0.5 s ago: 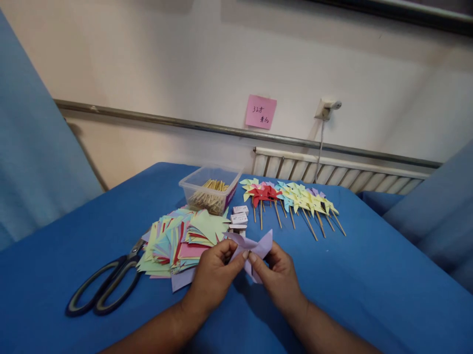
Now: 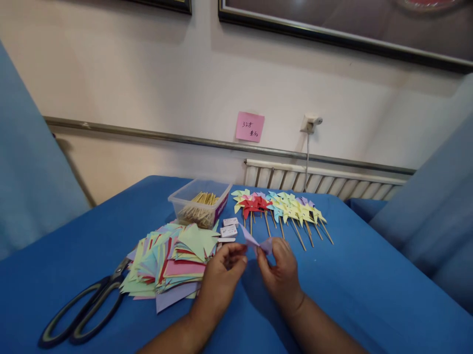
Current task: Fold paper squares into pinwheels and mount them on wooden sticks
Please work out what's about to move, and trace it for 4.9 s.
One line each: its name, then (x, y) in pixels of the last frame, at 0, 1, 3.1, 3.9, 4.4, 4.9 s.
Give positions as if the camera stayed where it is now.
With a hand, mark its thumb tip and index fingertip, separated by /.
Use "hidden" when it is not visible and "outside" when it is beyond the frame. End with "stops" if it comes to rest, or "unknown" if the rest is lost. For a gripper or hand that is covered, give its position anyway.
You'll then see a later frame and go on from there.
purple paper pinwheel: (257, 243) (232, 249) hidden (242, 258) (235, 256) (230, 251)
wooden stick: hidden hidden (215, 171) (252, 253) (246, 266) (241, 275)
left hand: (250, 256)/(246, 246) (233, 251)/(238, 253) unknown
right hand: (261, 251)/(260, 255) (243, 274)/(230, 261) (212, 176)/(213, 178) (258, 260)/(252, 268) (251, 271)/(247, 280) (247, 279)/(244, 292)

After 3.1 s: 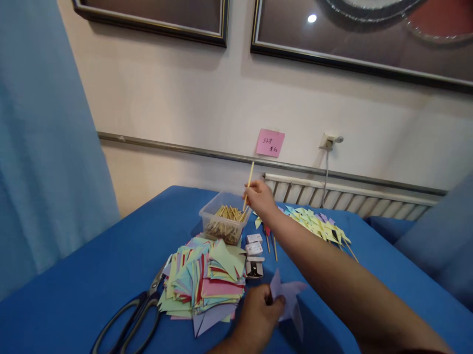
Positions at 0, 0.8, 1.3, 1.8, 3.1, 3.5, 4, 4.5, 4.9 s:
purple paper pinwheel: hidden (278, 276) (272, 273) (267, 268) (278, 281) stops
wooden stick: (248, 185) (290, 272) (284, 286) (281, 295) (305, 329) (307, 332) stops
right hand: (246, 191)/(245, 192) (300, 280)/(290, 288) (293, 292)/(286, 301) (290, 301)/(284, 314) (290, 295)/(289, 306) (292, 295)/(289, 309) stops

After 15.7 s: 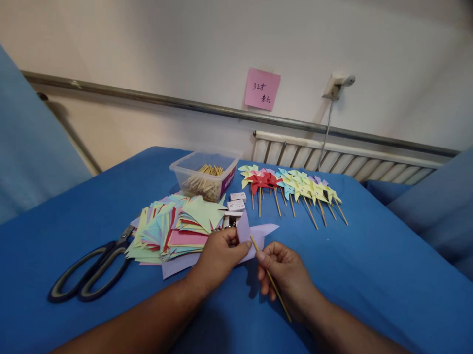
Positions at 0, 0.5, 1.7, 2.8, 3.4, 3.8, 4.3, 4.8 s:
purple paper pinwheel: (251, 237) (250, 235) (253, 232) (255, 228) (261, 231) (259, 233) (254, 232) (250, 234)
wooden stick: (271, 279) (268, 276) (269, 270) (270, 266) (273, 276) (274, 278) (275, 276) (267, 280)
left hand: (256, 242)/(254, 244) (256, 241)/(254, 242) (251, 232)/(253, 243) (255, 237)/(252, 231) (252, 233)/(248, 221) (248, 230)/(248, 219) (244, 229)/(242, 228) (252, 234)/(251, 226)
right hand: (257, 251)/(263, 261) (256, 249)/(261, 261) (259, 242)/(263, 257) (262, 243)/(265, 257) (265, 240)/(263, 250) (263, 246)/(263, 256) (263, 247)/(263, 255) (259, 251)/(258, 257)

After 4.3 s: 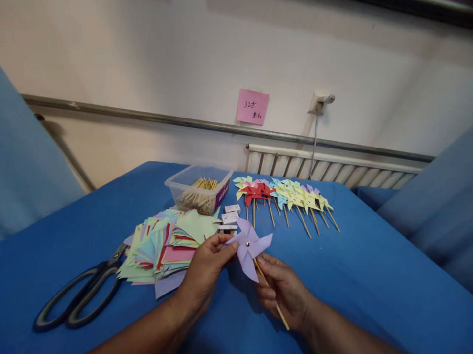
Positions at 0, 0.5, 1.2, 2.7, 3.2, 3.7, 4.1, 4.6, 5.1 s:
purple paper pinwheel: (249, 246) (245, 247) (243, 248) (280, 196) (274, 189) stops
wooden stick: (270, 290) (262, 294) (259, 296) (280, 223) (276, 213) (278, 216) (276, 212) stops
left hand: (239, 243)/(237, 242) (247, 247)/(246, 239) (243, 245)/(245, 241) (248, 254)/(245, 249) (247, 256)/(245, 252) (248, 256)/(247, 253) stops
right hand: (258, 260)/(259, 268) (254, 265)/(253, 271) (250, 267)/(249, 271) (277, 220)/(278, 227) (275, 212)/(273, 218) (277, 215)/(278, 219) (278, 220)/(279, 219) stops

